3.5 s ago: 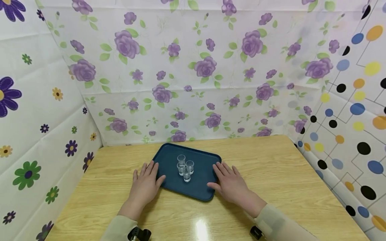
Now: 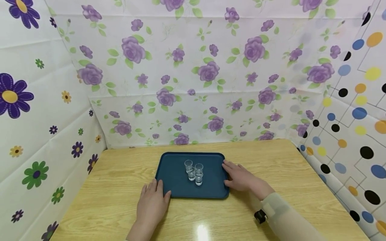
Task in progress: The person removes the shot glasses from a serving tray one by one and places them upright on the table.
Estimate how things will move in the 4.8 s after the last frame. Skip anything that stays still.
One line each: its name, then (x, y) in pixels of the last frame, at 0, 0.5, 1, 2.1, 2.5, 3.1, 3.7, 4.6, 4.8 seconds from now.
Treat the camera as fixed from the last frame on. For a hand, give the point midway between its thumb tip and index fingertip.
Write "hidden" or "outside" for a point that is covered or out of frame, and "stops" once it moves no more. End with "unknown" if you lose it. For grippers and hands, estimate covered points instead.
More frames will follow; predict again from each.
clear shot glass: (198, 179) (202, 178) (204, 179) (205, 179) (205, 179) (205, 179) (205, 179) (211, 178) (217, 175)
right hand: (220, 172) (222, 169) (224, 169) (212, 169) (209, 169) (205, 171) (202, 176) (207, 175) (214, 173)

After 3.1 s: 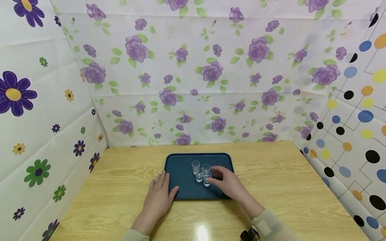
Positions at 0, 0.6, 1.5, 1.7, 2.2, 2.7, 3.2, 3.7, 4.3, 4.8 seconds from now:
clear shot glass: (207, 180) (207, 180) (212, 180) (218, 177) (235, 169) (245, 166) (248, 163) stops
right hand: (206, 172) (204, 177) (209, 176) (216, 174) (232, 166) (242, 163) (245, 160) (243, 160) (245, 155) (239, 151)

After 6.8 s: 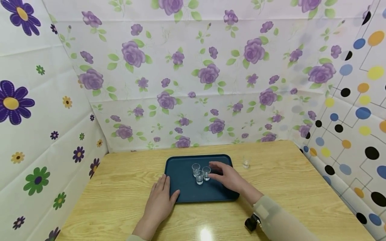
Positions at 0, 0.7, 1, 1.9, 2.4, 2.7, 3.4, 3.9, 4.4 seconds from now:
clear shot glass: (206, 173) (206, 174) (206, 174) (211, 172) (217, 169) (221, 170) (237, 170) (249, 168) (258, 168)
right hand: (206, 167) (204, 169) (203, 170) (207, 169) (213, 166) (216, 167) (232, 166) (244, 164) (253, 162)

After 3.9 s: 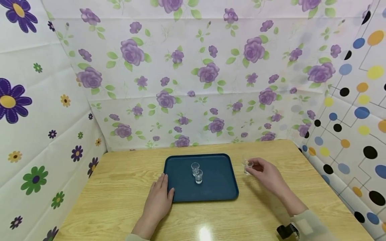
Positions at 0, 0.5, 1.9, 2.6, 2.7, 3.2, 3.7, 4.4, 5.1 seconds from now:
clear shot glass: (248, 167) (257, 167) (259, 161) (254, 160) stops
right hand: (243, 163) (252, 162) (254, 157) (250, 156) (250, 156) (251, 152) (239, 152) (216, 160) (201, 165)

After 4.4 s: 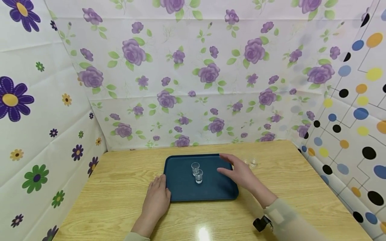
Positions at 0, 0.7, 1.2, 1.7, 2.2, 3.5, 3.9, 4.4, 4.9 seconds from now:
clear shot glass: (198, 177) (198, 177) (198, 177) (198, 177) (198, 177) (214, 171) (222, 169) (233, 168) (244, 168)
right hand: (216, 160) (201, 165) (197, 169) (196, 172) (196, 173) (211, 169) (219, 167) (230, 164) (239, 164)

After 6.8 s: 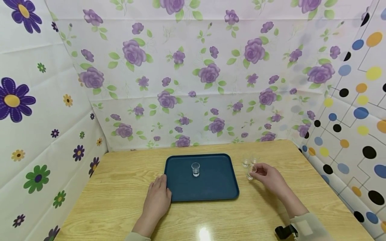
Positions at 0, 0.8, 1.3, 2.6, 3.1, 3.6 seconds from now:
right hand: (247, 169) (242, 157) (219, 160) (195, 163) (193, 165) (193, 167)

